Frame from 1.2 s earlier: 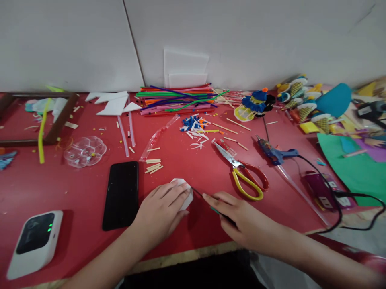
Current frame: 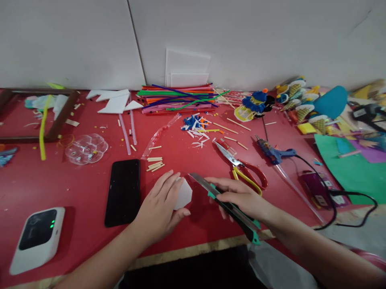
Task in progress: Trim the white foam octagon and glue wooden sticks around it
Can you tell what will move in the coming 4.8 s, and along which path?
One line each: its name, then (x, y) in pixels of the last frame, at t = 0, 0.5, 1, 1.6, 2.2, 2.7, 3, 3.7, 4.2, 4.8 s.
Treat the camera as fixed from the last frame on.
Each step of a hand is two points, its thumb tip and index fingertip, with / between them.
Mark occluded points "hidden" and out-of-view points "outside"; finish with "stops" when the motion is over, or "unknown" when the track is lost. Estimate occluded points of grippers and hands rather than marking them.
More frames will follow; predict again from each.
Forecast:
white foam octagon: (180, 193) (180, 194) (178, 192) (173, 190) (180, 193) (179, 186) (182, 187) (171, 187) (175, 178) (178, 180)
green and black utility knife: (228, 208) (226, 195) (232, 191) (232, 191) (232, 191) (232, 191) (232, 191) (230, 190) (216, 175) (213, 177)
clear plastic film strip: (157, 133) (157, 133) (157, 133) (157, 133) (160, 121) hidden hidden hidden hidden hidden
left hand: (190, 213)/(185, 181) (171, 185)/(171, 187) (182, 201)/(177, 176) (178, 195)/(171, 175) (182, 203)/(184, 184) (181, 195)/(177, 174) (192, 206)/(179, 176) (177, 182)/(173, 176) (180, 168)/(175, 164) (186, 176)/(179, 170)
right hand: (216, 200)/(199, 181) (220, 195)/(207, 179) (197, 192)/(194, 193) (183, 157)/(179, 162) (156, 134)/(153, 137) (196, 126)/(188, 124) (190, 189)/(198, 195) (223, 184)/(228, 179) (209, 167)/(205, 166) (212, 184)/(202, 161)

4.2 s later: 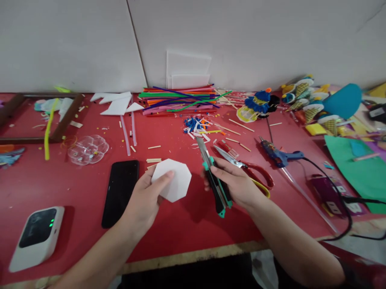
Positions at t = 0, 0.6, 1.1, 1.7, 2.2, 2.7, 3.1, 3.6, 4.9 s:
green and black utility knife: (213, 178) (210, 180) (206, 183) stops
left hand: (176, 170)/(173, 166) (182, 179)/(177, 172) (179, 181)/(176, 179) (177, 181)/(175, 178) (178, 182)/(175, 178) (178, 183)/(176, 180) (177, 184)/(174, 182) (178, 186)/(176, 182) (180, 186)/(178, 183)
right hand: (208, 170)/(204, 168) (210, 188)/(200, 163) (209, 194)/(193, 192) (214, 190)/(195, 195) (213, 189)/(195, 194) (210, 190)/(195, 192) (213, 191)/(196, 195) (211, 191)/(195, 192) (210, 192)/(196, 191)

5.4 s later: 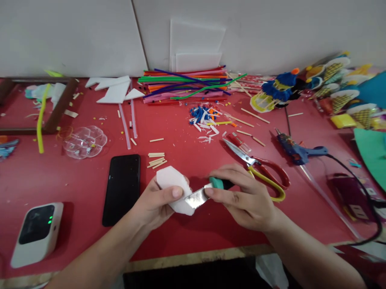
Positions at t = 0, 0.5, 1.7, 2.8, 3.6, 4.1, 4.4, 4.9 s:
white foam octagon: (175, 189) (178, 191) (182, 193) (183, 194) (175, 177) (183, 187) (170, 177) (149, 162)
green and black utility knife: (217, 184) (218, 183) (217, 182) (218, 180) (222, 169) (242, 193) (234, 180) (225, 205)
left hand: (186, 193)/(182, 186) (187, 194)/(183, 187) (192, 195)/(188, 186) (192, 197)/(188, 186) (184, 170)/(178, 168) (193, 184)/(195, 174) (178, 170)/(173, 162) (149, 151)/(142, 149)
right hand: (221, 192)/(205, 194) (220, 192)/(206, 194) (219, 191)/(204, 191) (219, 189)/(205, 186) (219, 179)/(199, 165) (216, 184)/(214, 177) (221, 174)/(216, 168) (210, 215)/(206, 199)

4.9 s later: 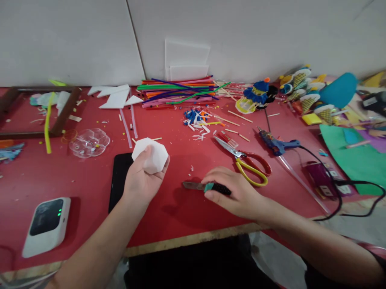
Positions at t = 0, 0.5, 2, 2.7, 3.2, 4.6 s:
white foam octagon: (150, 156) (150, 155) (186, 169) (182, 157) (194, 153) (181, 166)
left hand: (150, 147)/(144, 145) (149, 147)/(145, 143) (183, 164)/(181, 151) (179, 160)/(163, 156) (160, 147)/(162, 145) (183, 168)/(179, 151)
right hand: (203, 194)/(200, 186) (187, 119)/(186, 129) (189, 153)/(187, 159) (192, 151)/(188, 145) (203, 151)/(201, 143) (203, 188)/(202, 172)

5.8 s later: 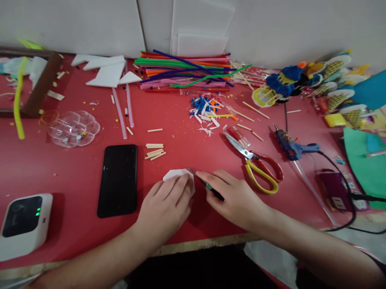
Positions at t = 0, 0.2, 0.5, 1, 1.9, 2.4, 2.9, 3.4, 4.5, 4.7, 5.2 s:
white foam octagon: (179, 183) (179, 183) (179, 183) (180, 183) (181, 183) (181, 184) (182, 184) (185, 189) stops
green and black utility knife: (213, 191) (214, 192) (213, 192) (213, 193) hidden hidden hidden (232, 194) (220, 197) stops
left hand: (188, 197)/(193, 184) (188, 197)/(192, 183) (187, 196)/(193, 184) (188, 195)/(192, 185) (183, 196)/(191, 181) (186, 197)/(192, 181) (188, 195)/(194, 179) (190, 202)/(189, 179) stops
right hand: (210, 189)/(195, 175) (211, 190)/(194, 177) (211, 190)/(193, 177) (211, 190)/(194, 177) (207, 189)/(191, 177) (206, 191)/(190, 179) (215, 200)/(197, 186) (216, 183)/(211, 176) (212, 192)/(197, 176) (211, 192)/(196, 179) (213, 193)/(197, 182)

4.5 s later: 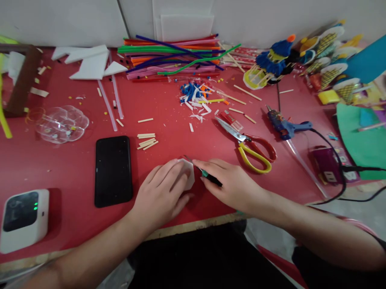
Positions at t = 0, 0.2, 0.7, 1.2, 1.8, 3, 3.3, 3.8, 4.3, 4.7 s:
green and black utility knife: (211, 178) (211, 179) (212, 180) (212, 182) (211, 183) (200, 137) (203, 125) (225, 177) (206, 145) (214, 149)
left hand: (186, 190)/(188, 174) (185, 188)/(189, 174) (185, 187)/(188, 174) (180, 188)/(188, 174) (183, 185)/(188, 173) (186, 192)/(187, 173) (184, 189)/(183, 168) (191, 199)/(169, 151) (190, 191)/(176, 159) (194, 197)/(176, 161)
right hand: (205, 176)/(190, 163) (204, 177)/(189, 165) (206, 177)/(190, 169) (203, 177)/(186, 168) (204, 178)/(186, 170) (188, 125)/(186, 128) (187, 106)/(190, 111) (217, 176)/(206, 161) (198, 136)/(196, 130) (201, 138)/(198, 131)

